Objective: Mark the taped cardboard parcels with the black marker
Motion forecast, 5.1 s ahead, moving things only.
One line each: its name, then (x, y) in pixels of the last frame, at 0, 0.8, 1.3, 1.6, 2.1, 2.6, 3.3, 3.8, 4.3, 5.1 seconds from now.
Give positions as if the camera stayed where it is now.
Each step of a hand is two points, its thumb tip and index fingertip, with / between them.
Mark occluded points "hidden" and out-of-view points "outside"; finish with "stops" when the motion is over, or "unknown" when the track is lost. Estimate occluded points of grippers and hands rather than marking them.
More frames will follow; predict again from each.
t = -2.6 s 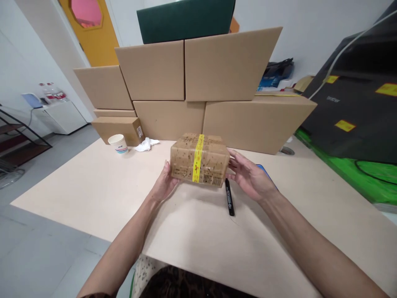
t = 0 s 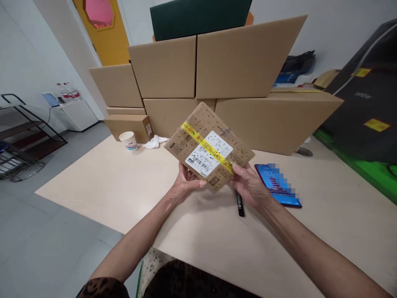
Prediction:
small cardboard parcel with yellow tape: (209, 147) (208, 153) (213, 157) (210, 157) (215, 157) (215, 156) (207, 152) (213, 153) (228, 169) (219, 163)
left hand: (205, 183)/(192, 154) (162, 154)/(183, 149) (173, 152)/(187, 154) (176, 155)/(183, 151) (176, 159)/(171, 143) (189, 162)/(188, 151) (184, 167)/(179, 143) (192, 169)/(202, 154) (183, 167)/(195, 154) (195, 176)/(196, 153)
right hand: (230, 163)/(229, 150) (244, 150)/(239, 147) (250, 147)/(245, 142) (253, 146)/(249, 145) (258, 143)/(249, 143) (246, 148)/(239, 151) (230, 161)/(229, 159) (231, 159)/(224, 157) (247, 157)/(230, 155) (246, 158)/(230, 148)

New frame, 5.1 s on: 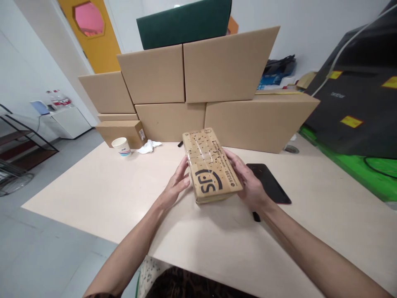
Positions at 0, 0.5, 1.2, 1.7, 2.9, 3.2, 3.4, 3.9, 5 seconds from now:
small cardboard parcel with yellow tape: (211, 165) (195, 172) (197, 159) (208, 172) (213, 169) (218, 165) (225, 162) (230, 157) (214, 158)
left hand: (188, 179)/(189, 157) (177, 175)/(186, 158) (170, 159)/(178, 155) (175, 161)/(191, 159) (192, 176)/(184, 161) (188, 182)/(183, 157) (188, 189)/(183, 157) (206, 191)/(204, 159) (188, 162)/(191, 153)
right hand: (235, 159)/(220, 150) (240, 166)/(223, 158) (219, 167)/(214, 154) (245, 171)/(227, 171) (248, 171)/(244, 163) (259, 169)/(246, 159) (272, 167)/(255, 155) (273, 169)/(253, 159) (251, 178)/(243, 162)

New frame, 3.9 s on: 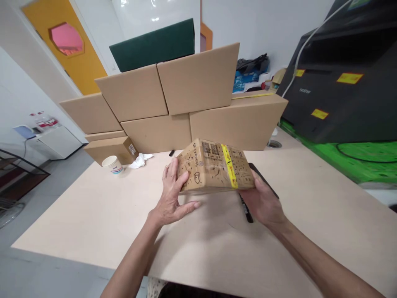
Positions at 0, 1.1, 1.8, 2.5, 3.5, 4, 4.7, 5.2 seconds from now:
small cardboard parcel with yellow tape: (215, 166) (202, 168) (197, 170) (205, 180) (198, 165) (203, 177) (192, 179) (193, 175)
left hand: (197, 203)/(191, 173) (177, 176)/(182, 165) (173, 180)/(169, 173) (169, 183)/(180, 169) (153, 168)/(173, 164) unknown
right hand: (254, 174)/(236, 165) (236, 184)/(229, 168) (228, 190)/(224, 173) (229, 195)/(231, 165) (232, 188)/(235, 159) (228, 194)/(232, 162) (230, 181)/(217, 172) (224, 194)/(220, 170)

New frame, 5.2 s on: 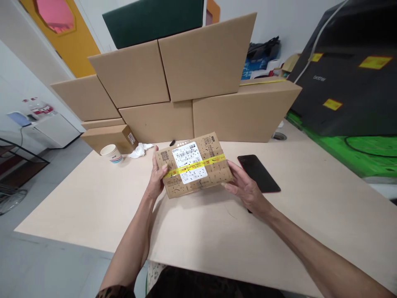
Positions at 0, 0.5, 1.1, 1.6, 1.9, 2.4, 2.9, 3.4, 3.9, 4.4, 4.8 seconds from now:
black marker: (249, 210) (249, 210) (239, 201) (241, 191) (220, 192) (218, 193) (211, 192) (216, 192) (224, 193) (228, 193) (233, 192)
left hand: (168, 165)/(158, 147) (171, 163)/(170, 154) stops
right hand: (226, 184)/(222, 160) (242, 165)/(237, 161) (247, 189)/(243, 195) (239, 178)/(239, 172) (228, 173)/(225, 170) (219, 175)/(221, 177) (216, 175)/(216, 180) (218, 174)/(219, 180) (222, 174)/(225, 182) (224, 176)/(226, 183) (227, 173)/(229, 179)

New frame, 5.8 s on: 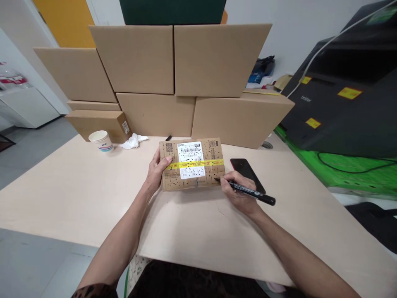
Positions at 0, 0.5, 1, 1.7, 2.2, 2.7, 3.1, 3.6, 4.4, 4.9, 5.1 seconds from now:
small cardboard parcel with yellow tape: (192, 164) (191, 162) (191, 163) (195, 162) (192, 162) (193, 162) (194, 162) (194, 163) (197, 161) (202, 162) (209, 159)
black marker: (246, 191) (247, 209) (238, 213) (238, 213) (243, 215) (226, 153) (230, 162) (230, 162) (230, 162) hidden hidden
left hand: (172, 157)/(169, 147) (170, 154)/(165, 145) (171, 155)/(164, 144) (172, 163)/(164, 141) (170, 159)/(162, 141) (171, 160)/(163, 141) (173, 162)/(171, 147) (179, 174)/(179, 155) (183, 170)/(176, 150) unknown
right hand: (225, 178)/(226, 186) (237, 195)/(227, 193) (235, 196)/(223, 190) (228, 163)/(215, 157) (238, 205)/(231, 189) (224, 156)/(224, 149) (238, 172)/(246, 165) (239, 177)/(249, 166) (234, 176)/(232, 163) (255, 169)/(236, 155) (273, 170)/(247, 152)

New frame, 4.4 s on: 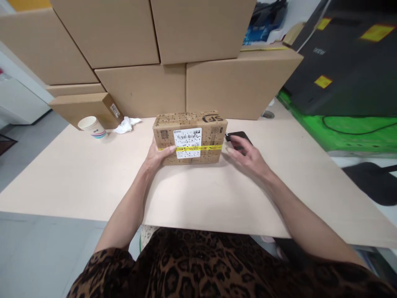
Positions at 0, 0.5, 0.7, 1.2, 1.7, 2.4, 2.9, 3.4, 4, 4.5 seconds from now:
small cardboard parcel with yellow tape: (190, 138) (195, 138) (201, 134) (208, 129) (205, 128) (202, 137) (205, 126) (206, 131) (212, 131) (220, 137)
right hand: (228, 149)/(227, 136) (248, 139)/(230, 128) (266, 137)/(242, 122) (266, 140)/(246, 123) (252, 140)/(238, 126) (246, 141)/(234, 139) (249, 140)/(240, 133) (248, 140)/(236, 136) (268, 158)/(267, 131) (259, 140)/(252, 127)

